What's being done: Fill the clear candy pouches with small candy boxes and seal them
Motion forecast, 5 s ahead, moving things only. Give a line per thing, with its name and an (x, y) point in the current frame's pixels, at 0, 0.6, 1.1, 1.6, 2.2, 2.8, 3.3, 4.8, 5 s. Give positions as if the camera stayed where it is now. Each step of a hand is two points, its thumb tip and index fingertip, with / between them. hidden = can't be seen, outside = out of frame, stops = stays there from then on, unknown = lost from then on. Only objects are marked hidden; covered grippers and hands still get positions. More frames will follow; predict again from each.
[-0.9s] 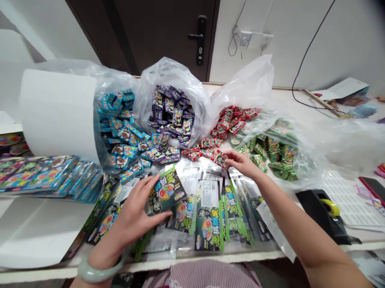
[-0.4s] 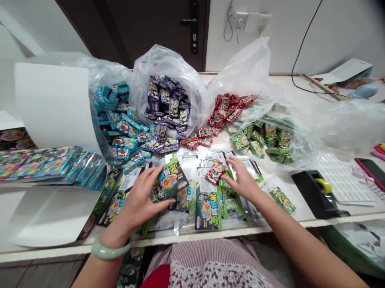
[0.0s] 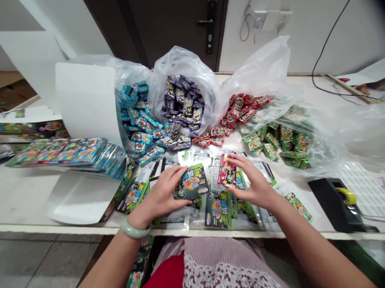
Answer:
clear candy pouch with black and green print: (188, 183) (189, 187) (176, 181) (153, 186) (165, 184) (169, 185) (168, 185) (147, 195) (146, 199)
small red candy box: (228, 170) (213, 182) hidden hidden hidden hidden hidden hidden hidden
small purple candy box: hidden hidden hidden (169, 144) (198, 155) (191, 175) (190, 176) hidden hidden
left hand: (188, 200)/(187, 168) (190, 208)/(191, 171) (180, 198)/(173, 165) (160, 202)/(147, 170) (169, 199)/(160, 167) (173, 204)/(163, 169) (172, 203)/(164, 169) (156, 213)/(142, 177) (153, 218)/(138, 182)
right hand: (228, 186)/(225, 162) (219, 195)/(204, 171) (199, 168)/(193, 157) (164, 143)/(168, 142) (201, 161)/(203, 142) (196, 175)/(192, 160) (196, 191)/(181, 165) (159, 155)/(159, 155) (145, 158)/(151, 152)

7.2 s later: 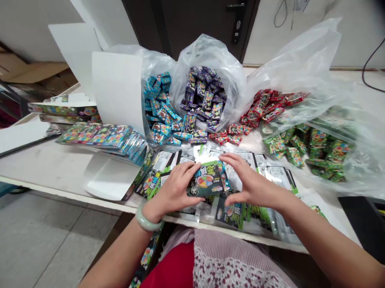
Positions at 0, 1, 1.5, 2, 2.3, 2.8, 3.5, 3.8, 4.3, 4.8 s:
clear candy pouch with black and green print: (205, 180) (222, 206) (219, 209) (217, 209) (214, 211) (214, 214) (221, 205) (221, 205) (223, 204) (222, 212)
left hand: (202, 198)/(203, 164) (213, 193)/(210, 173) (210, 179)/(211, 175) (212, 180)/(209, 182) (209, 184)/(210, 187) (208, 194)/(210, 192) (208, 181)/(211, 181) (208, 177)/(212, 178) (214, 179)/(214, 178) (218, 186)/(220, 185)
right hand: (223, 200)/(219, 162) (242, 192)/(246, 184) (235, 182)/(237, 178) (224, 182)/(229, 185) (224, 185)/(227, 190) (227, 197)/(227, 196) (252, 190)/(249, 177) (324, 191)/(320, 187) (325, 189)/(322, 193) (226, 182)/(228, 184)

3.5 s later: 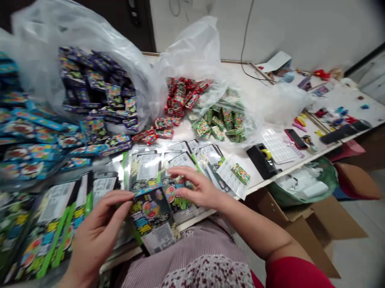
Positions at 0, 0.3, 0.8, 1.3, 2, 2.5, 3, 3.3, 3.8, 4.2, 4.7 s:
clear candy pouch with black and green print: (154, 219) (156, 218) (158, 216) (150, 230) (153, 224) (130, 245) hidden outside hidden hidden hidden
left hand: (130, 202)/(134, 199) (131, 196)/(135, 195) (139, 195)/(140, 192) (142, 201)/(144, 199) (152, 203)/(141, 192) (117, 243)/(124, 223) unknown
right hand: (180, 186)/(174, 175) (238, 154)/(236, 153) (236, 154)/(237, 157) (146, 194)/(151, 194) (148, 192)/(150, 189) (150, 189)/(148, 189) (148, 199)/(151, 198) (146, 198)/(151, 194) (188, 177)/(190, 160) (237, 162)/(234, 160) (253, 166)/(252, 167)

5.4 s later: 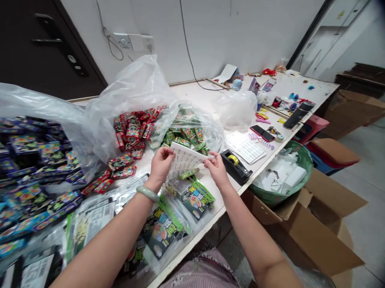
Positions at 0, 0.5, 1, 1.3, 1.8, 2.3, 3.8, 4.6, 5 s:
white sheet of oval stickers: (186, 161) (163, 179) (157, 202) (158, 230) (156, 233) (157, 237) (157, 245) (162, 241) (165, 225)
small green candy box: (189, 173) (189, 173) (189, 173) (189, 173) (189, 173) (189, 173) (189, 173) (189, 173) (198, 181)
left hand: (176, 155)/(172, 154) (152, 170)/(149, 160) (141, 198)/(142, 192) (138, 214)/(139, 210) (135, 219)/(135, 221) (138, 223)/(139, 225) (141, 226)/(140, 231) (147, 222)/(144, 220) (155, 209)/(153, 203)
right hand: (205, 159)/(210, 154) (177, 164)/(180, 158) (178, 188)/(178, 183) (174, 198)/(179, 198) (172, 203)/(182, 211) (171, 213)/(173, 209) (161, 223)/(165, 225) (174, 215)/(173, 209) (207, 182)/(202, 178)

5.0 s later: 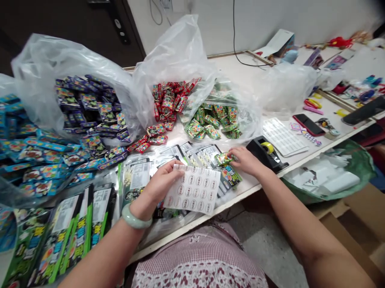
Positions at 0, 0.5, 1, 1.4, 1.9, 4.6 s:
white sheet of oval stickers: (192, 189) (231, 167) (235, 167) stops
small green candy box: (224, 159) (243, 161) (239, 170) (239, 170) (237, 171) (226, 179)
left hand: (187, 173)/(184, 168) (222, 157)/(221, 151) (227, 160)/(233, 150) (206, 169)/(220, 162) (219, 163)/(219, 165) (138, 224)/(142, 201)
right hand: (233, 163)/(227, 158) (246, 167)/(246, 156) (242, 177)/(241, 170) (240, 178)/(240, 169) (239, 178)/(238, 169) (177, 182)/(180, 164)

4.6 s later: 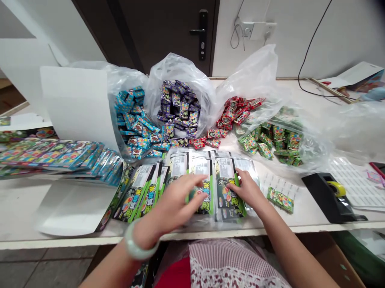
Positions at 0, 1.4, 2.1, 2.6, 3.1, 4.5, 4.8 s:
clear candy pouch with black and green print: (201, 186) (205, 174) (215, 185) (211, 179) (213, 169) (220, 198) (225, 213)
left hand: (211, 205)/(216, 187) (200, 159)/(196, 160) (219, 167)/(216, 173) (219, 165)/(218, 171) (220, 167)/(223, 155) (212, 172)/(211, 167) (219, 189)/(209, 170)
right hand: (228, 183)/(232, 169) (240, 180)/(237, 176) (233, 164)/(229, 158) (233, 166)/(232, 164) (236, 163)/(229, 162) (227, 218)/(219, 208) (237, 191)/(242, 172)

